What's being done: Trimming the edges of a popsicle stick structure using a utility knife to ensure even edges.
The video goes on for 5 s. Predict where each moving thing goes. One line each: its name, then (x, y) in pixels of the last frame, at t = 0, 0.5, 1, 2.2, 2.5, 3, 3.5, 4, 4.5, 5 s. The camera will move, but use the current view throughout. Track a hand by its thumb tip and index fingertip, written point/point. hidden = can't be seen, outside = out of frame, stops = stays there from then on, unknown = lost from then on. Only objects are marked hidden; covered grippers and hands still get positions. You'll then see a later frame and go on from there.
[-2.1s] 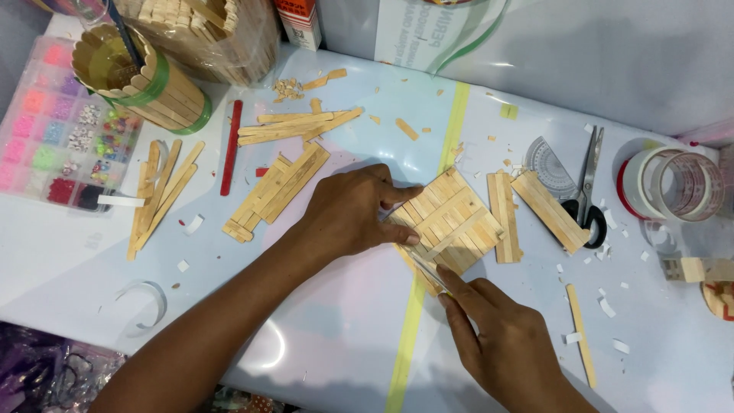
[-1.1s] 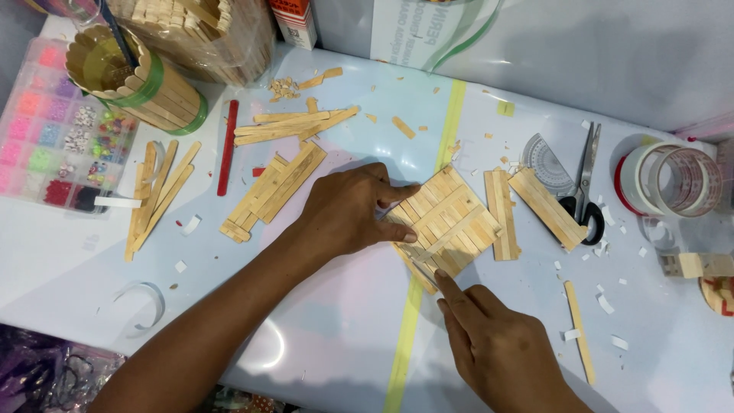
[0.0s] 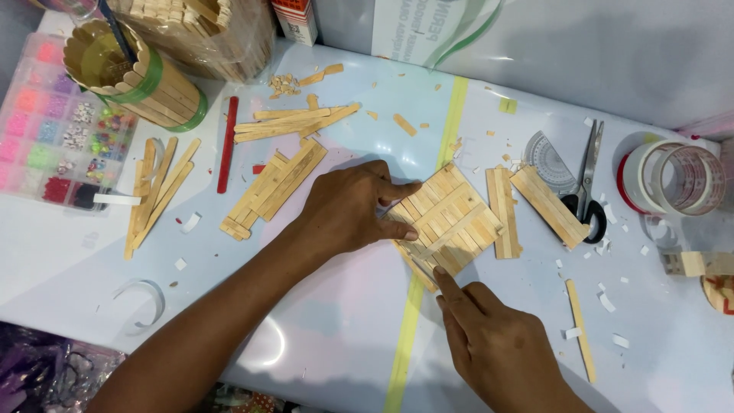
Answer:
square popsicle stick panel: (444, 225) (445, 224) (444, 225) (435, 231) (440, 234) (440, 234) (440, 234) (443, 237) (423, 256) (425, 274)
utility knife: (431, 278) (435, 280) (433, 278) (486, 256) (489, 257) (491, 261) (541, 219) (495, 253) (483, 241) (524, 220)
left hand: (413, 240)/(417, 190) (413, 239)/(417, 189) (414, 238)/(417, 190) (400, 199)/(413, 176) (416, 209)/(435, 196) (430, 231)/(430, 236) (357, 332)/(345, 331) (395, 227)/(404, 180) (364, 244)/(355, 195) (438, 276)/(466, 258)
right hand: (446, 305)/(438, 268) (448, 310)/(443, 271) (447, 305)/(441, 266) (504, 280)/(493, 246) (501, 284)/(495, 246) (504, 290)/(496, 251) (563, 252)/(549, 225) (504, 273)/(504, 272) (500, 264)/(484, 245) (541, 247)/(525, 229)

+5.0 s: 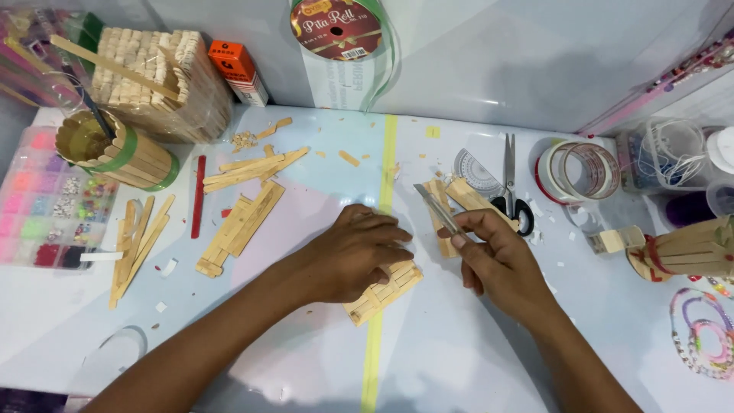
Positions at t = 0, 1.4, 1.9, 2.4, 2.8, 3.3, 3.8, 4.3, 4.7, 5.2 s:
square popsicle stick panel: (376, 279) (369, 280) (368, 279) (362, 281) stops
utility knife: (445, 218) (419, 258) (417, 262) (412, 260) (413, 260) (423, 263) (413, 259) (415, 263) (421, 267) (433, 260)
left hand: (386, 278)/(408, 259) (373, 260)/(376, 248) (374, 260)/(375, 247) (384, 273)/(378, 264) (385, 276)/(375, 271) (385, 277)/(374, 272) (382, 277)/(374, 272) (380, 276)/(373, 274) (375, 268)/(373, 265) (369, 265)/(362, 280)
right hand: (460, 237)/(450, 226) (431, 289)/(425, 261) (430, 294)/(422, 264) (427, 295)/(420, 264) (428, 297)/(420, 266) (436, 298)/(429, 268) (428, 294)/(420, 264) (429, 299)/(421, 267) (439, 297)/(433, 267) (443, 287)/(440, 258)

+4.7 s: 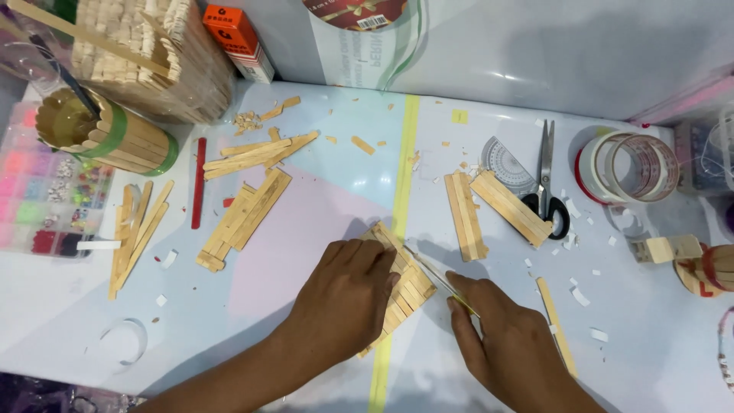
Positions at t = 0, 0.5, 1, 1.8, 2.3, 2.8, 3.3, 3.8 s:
square popsicle stick panel: (376, 288) (376, 291) (378, 295) (375, 293) (372, 295) (391, 297) (409, 306) (421, 312)
utility knife: (443, 283) (457, 277) (476, 251) (464, 254) stops
left hand: (388, 276)/(386, 271) (382, 270)/(373, 288) (371, 280)/(360, 225) (355, 265)/(347, 225) (357, 269)/(357, 217) (358, 278)/(361, 225) (385, 265)/(388, 260) (393, 272)/(394, 235)
right hand: (458, 310)/(454, 276) (464, 299)/(462, 266) (489, 263)/(478, 249) (430, 318)/(438, 288) (424, 308)/(434, 283) (452, 317)/(452, 303) (467, 298)/(464, 291) (483, 291)/(471, 279)

